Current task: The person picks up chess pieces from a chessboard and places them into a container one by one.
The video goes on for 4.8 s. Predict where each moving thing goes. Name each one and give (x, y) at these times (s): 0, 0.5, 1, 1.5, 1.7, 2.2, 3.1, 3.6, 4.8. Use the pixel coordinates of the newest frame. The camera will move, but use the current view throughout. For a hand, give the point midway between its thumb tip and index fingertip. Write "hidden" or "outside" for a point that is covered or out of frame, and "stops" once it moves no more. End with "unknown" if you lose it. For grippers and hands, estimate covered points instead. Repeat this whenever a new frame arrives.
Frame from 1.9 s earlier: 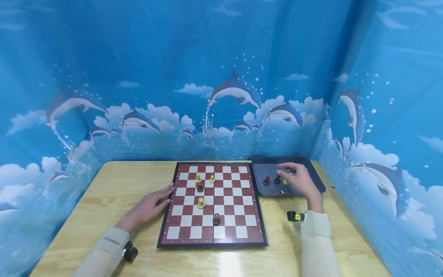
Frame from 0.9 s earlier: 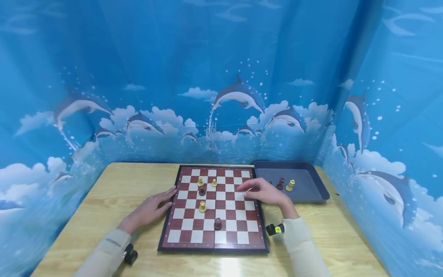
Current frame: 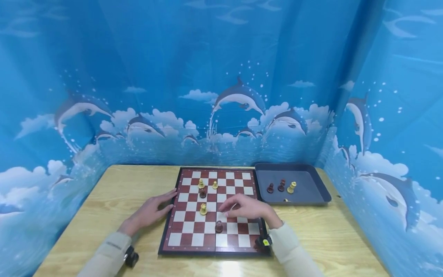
dark brown chess piece: (219, 227) (219, 227) (218, 227) (218, 226) (214, 217) (218, 206) (233, 192) (246, 183) (277, 177)
right hand: (221, 213) (218, 223) (217, 226) (215, 224) (213, 214) (216, 205) (232, 189) (245, 181) (277, 174)

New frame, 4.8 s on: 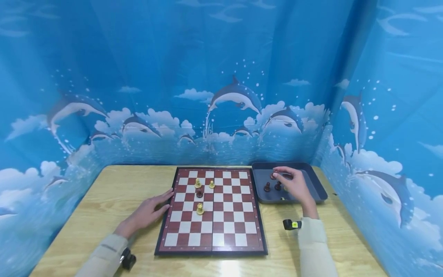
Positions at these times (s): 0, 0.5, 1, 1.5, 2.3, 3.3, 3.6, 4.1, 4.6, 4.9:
dark brown chess piece: (273, 176) (282, 176) (286, 177) (290, 177) (285, 178) (280, 176) stops
right hand: (273, 173) (282, 172) (287, 173) (291, 172) (285, 174) (282, 168) (275, 168) (255, 173) (230, 181) (219, 182)

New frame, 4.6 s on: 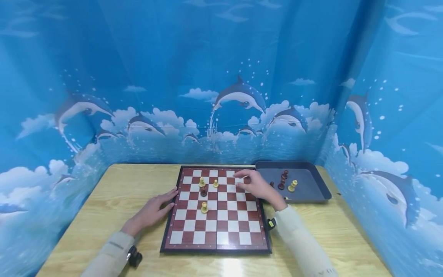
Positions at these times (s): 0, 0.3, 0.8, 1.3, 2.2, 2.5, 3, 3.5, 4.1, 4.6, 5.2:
small cream chess pawn: (216, 184) (216, 184) (216, 184) (215, 183) (225, 181) (235, 179) (251, 176) (264, 174) (273, 173) (275, 174) (275, 176)
right hand: (234, 180) (223, 181) (214, 181) (213, 182) (225, 179) (234, 177) (250, 174) (262, 172) (271, 172) (274, 173) (275, 175)

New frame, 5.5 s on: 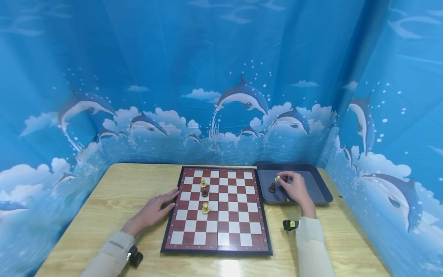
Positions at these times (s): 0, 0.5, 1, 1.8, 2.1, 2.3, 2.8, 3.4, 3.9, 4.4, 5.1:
cream chess rook: (206, 209) (206, 209) (206, 209) (206, 209) (206, 209) (206, 209) (206, 209) (206, 209) (206, 209) (205, 206) (235, 186)
right hand: (276, 177) (277, 178) (278, 177) (273, 172) (263, 173) (252, 175) (228, 186) (210, 199) (203, 207) (204, 205) (235, 185)

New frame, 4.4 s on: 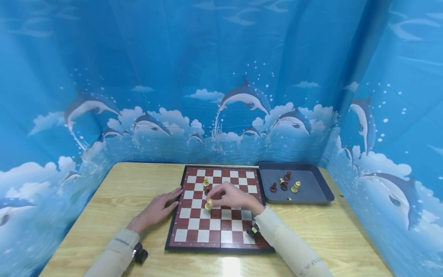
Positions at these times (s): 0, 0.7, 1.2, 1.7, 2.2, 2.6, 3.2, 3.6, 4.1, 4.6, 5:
cream chess rook: (208, 204) (238, 185) (263, 177) (288, 175) (301, 173) (305, 173) (316, 176) (313, 181) (309, 182) (319, 198) (319, 198)
right hand: (208, 203) (238, 183) (262, 175) (288, 171) (299, 171) (303, 169) (312, 173) (310, 176) (306, 178) (305, 177) (294, 173)

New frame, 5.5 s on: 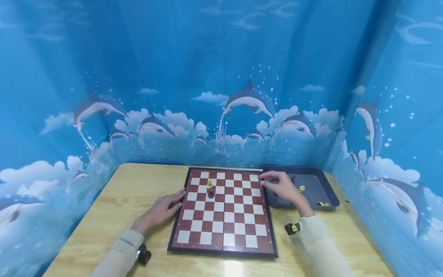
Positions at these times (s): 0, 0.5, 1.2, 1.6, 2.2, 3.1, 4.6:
dark brown chess piece: (211, 193) (211, 193) (211, 193) (211, 193) (211, 192) (237, 178) (294, 174)
right hand: (260, 179) (225, 183) (212, 189) (208, 191) (208, 191) (237, 176) (292, 172)

